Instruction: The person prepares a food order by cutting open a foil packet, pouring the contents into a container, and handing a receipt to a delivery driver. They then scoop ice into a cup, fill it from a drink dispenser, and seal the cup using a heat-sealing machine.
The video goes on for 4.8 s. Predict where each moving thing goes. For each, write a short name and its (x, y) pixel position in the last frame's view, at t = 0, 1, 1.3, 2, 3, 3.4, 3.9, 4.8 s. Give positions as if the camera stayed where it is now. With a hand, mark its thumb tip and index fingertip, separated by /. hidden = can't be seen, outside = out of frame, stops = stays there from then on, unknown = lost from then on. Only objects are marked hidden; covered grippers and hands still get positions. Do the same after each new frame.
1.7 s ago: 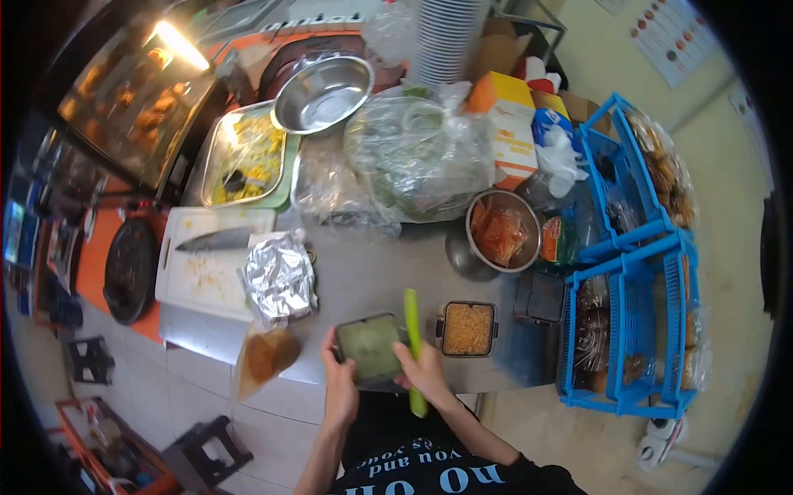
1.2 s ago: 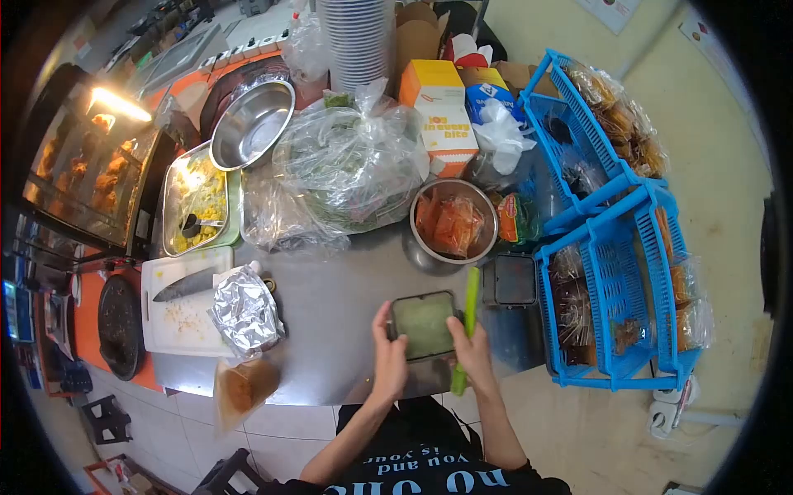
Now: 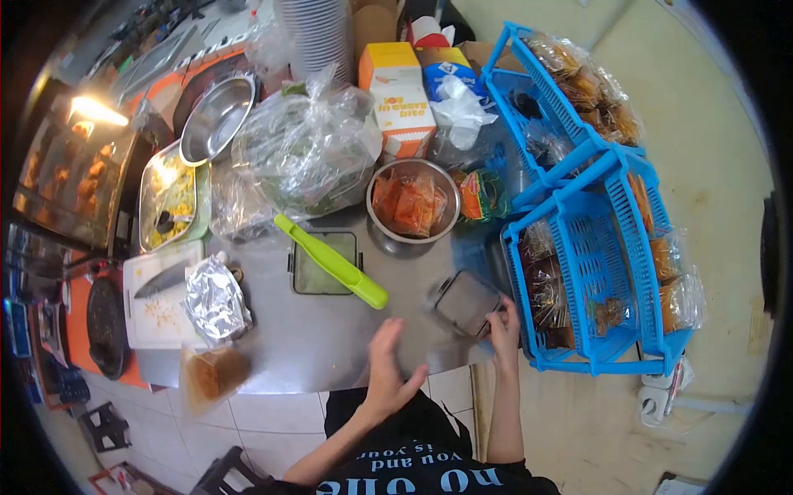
clear square container for orange seasoning: (466, 304) (416, 340) (414, 344) (322, 341) stops
clear square lid with black clips: (468, 303) (420, 335) (423, 335) (433, 308) stops
clear zip pouch of orange seasoning: (214, 375) (214, 375) (214, 375) (214, 375) (214, 377) (212, 378) (212, 385) (227, 404)
left hand: (425, 369)/(394, 323) (384, 378)/(355, 341) (414, 366)/(386, 329) (214, 441)/(191, 447) (193, 397)/(198, 399) (185, 393)/(195, 399) (187, 404)/(191, 404) (222, 436)/(173, 376)
right hand: (487, 315)/(496, 294) (387, 371)/(388, 351) (402, 373)/(393, 356) (282, 402)/(276, 391) (192, 392)/(197, 392) (190, 392)/(197, 392) (187, 398)/(197, 398) (200, 422)/(209, 425)

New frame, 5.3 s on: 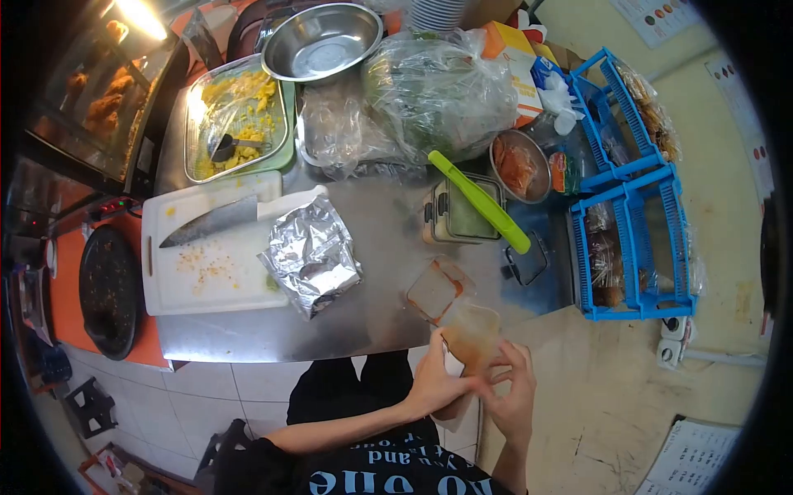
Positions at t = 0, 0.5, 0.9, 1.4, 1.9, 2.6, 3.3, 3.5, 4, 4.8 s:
clear zip pouch of orange seasoning: (467, 345) (467, 347) (470, 348) (474, 348) (481, 350) (485, 347) (492, 345) stops
left hand: (484, 378)/(454, 328) (490, 338)/(443, 318) (491, 344)/(444, 329) (496, 345)/(453, 330) (504, 355)/(455, 335) (494, 345)/(476, 333) (481, 336)/(474, 336) (474, 329)/(478, 333) (468, 330)/(481, 333) (464, 338)/(477, 331)
right hand: (472, 377)/(499, 340) (464, 311)/(465, 292) (460, 308)/(463, 296) (462, 307)/(468, 295) (471, 309)/(473, 300) (478, 304)/(481, 295) (489, 298)/(488, 293) (486, 298)/(485, 293) (488, 293)/(487, 288) (489, 298)/(488, 295)

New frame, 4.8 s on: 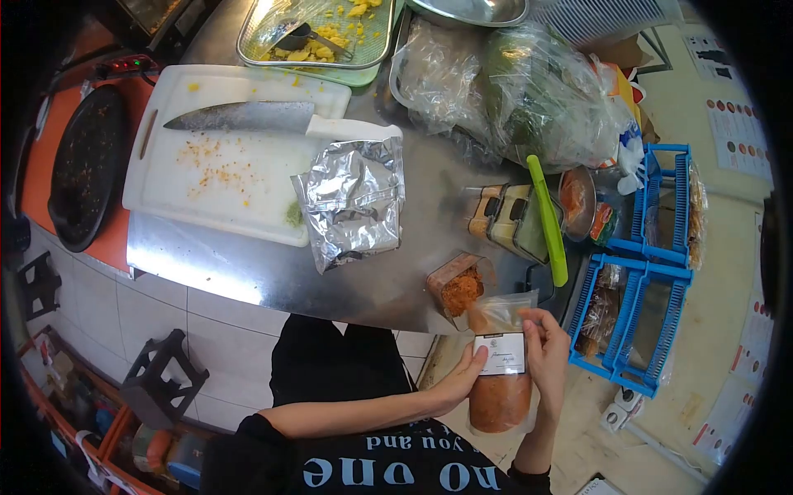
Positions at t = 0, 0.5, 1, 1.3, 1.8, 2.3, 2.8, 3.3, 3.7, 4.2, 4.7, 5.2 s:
clear zip pouch of orange seasoning: (501, 363) (504, 364) (501, 366) (495, 365) (475, 371) (449, 350) (432, 356) (440, 369) (455, 381) (452, 387) (452, 386) (456, 380)
left hand: (482, 347)/(488, 340) (511, 377)/(499, 348) (510, 382)/(493, 347) (505, 382)/(488, 345) (469, 397)/(473, 340) (416, 342)/(423, 337) (393, 336)/(394, 334) (405, 360)/(414, 355) (445, 381)/(453, 374) (427, 387)/(426, 384) (437, 388)/(440, 386) (438, 384)/(446, 378)
right hand: (528, 321)/(525, 317) (531, 320)/(528, 315) (532, 325)/(528, 320) (529, 328)/(525, 325) (515, 376)/(512, 369) (481, 358)/(483, 350) (472, 355)/(472, 348) (470, 367)/(478, 360) (465, 377)/(473, 374) (484, 381)/(489, 378) (473, 382)/(481, 381) (461, 379)/(472, 377)

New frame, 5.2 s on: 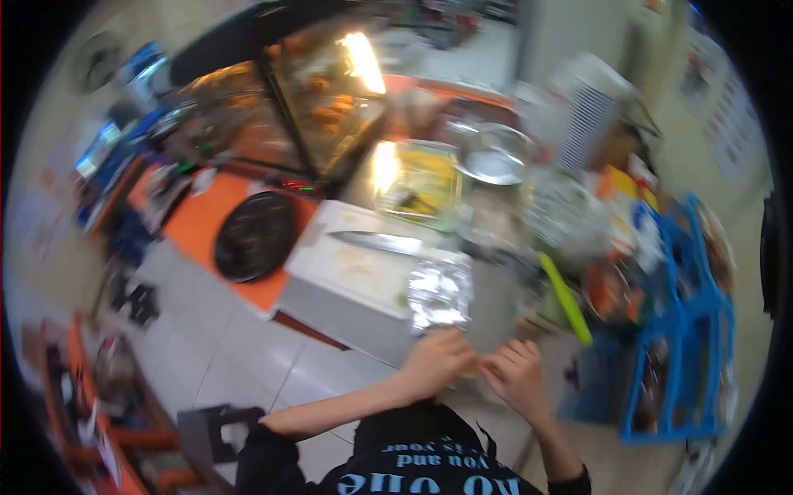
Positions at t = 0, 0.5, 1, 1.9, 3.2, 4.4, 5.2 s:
clear zip pouch of orange seasoning: (477, 366) (404, 361) (337, 351) (322, 234) hidden hidden hidden

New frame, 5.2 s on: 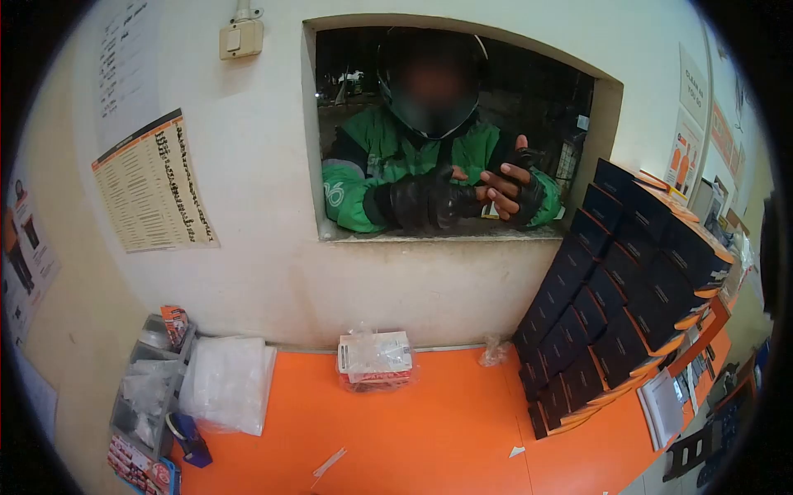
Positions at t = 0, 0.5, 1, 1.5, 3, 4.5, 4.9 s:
white paper receipt: hidden (461, 386) (421, 320) (429, 313) hidden hidden hidden

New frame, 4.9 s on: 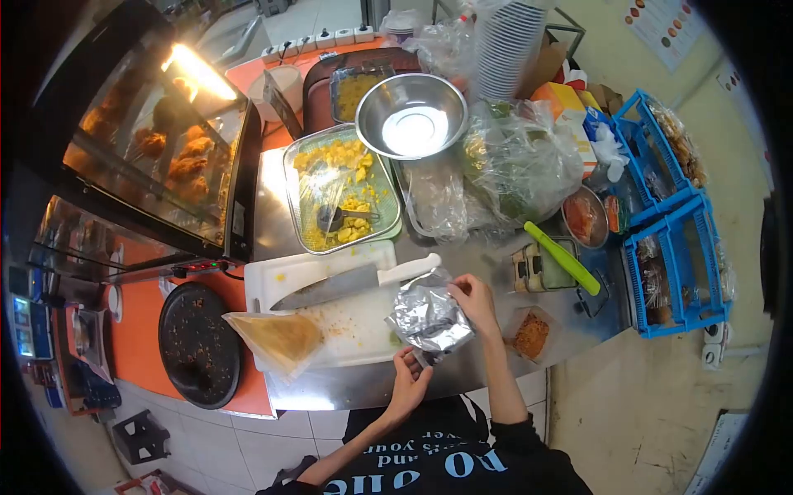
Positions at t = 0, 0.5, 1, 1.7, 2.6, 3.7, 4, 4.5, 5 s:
square lidded container of green powder: (554, 265) (554, 265) (554, 265) (554, 265) (554, 265) (554, 265) (553, 270) (551, 279) (476, 298)
square lidded container of golden crumbs: (520, 271) (520, 271) (520, 271) hidden hidden hidden hidden (525, 287) (458, 304)
long lime-green plastic tongs: (563, 257) (563, 257) (563, 257) (563, 257) (563, 257) (617, 246) (592, 259) (600, 270) (528, 228)
clear square container for orange seasoning: (532, 334) (532, 334) (532, 334) (550, 334) (560, 337) (571, 257) (563, 258) (570, 270) (503, 271)
clear square lid with black clips: (593, 296) (593, 296) (593, 296) (598, 311) (554, 335) (559, 251) (552, 257) (567, 266) (503, 265)
silver foil packet: (429, 317) (434, 340) (407, 331) stops
left hand: (431, 369)/(411, 348) (413, 365)/(409, 355) (394, 365)/(356, 351) (556, 353)/(529, 326) (555, 345)/(539, 331) (563, 260)/(543, 239) (555, 256)/(529, 238) (549, 306)/(538, 248) (484, 305)/(431, 274)
right hand: (454, 286)/(458, 280) (457, 336)/(461, 317) (573, 343)/(572, 338) (617, 304)/(621, 304) (575, 332)/(580, 314) (610, 256)/(612, 244) (598, 255)/(587, 242) (601, 276)/(584, 252) (542, 262)/(497, 221)

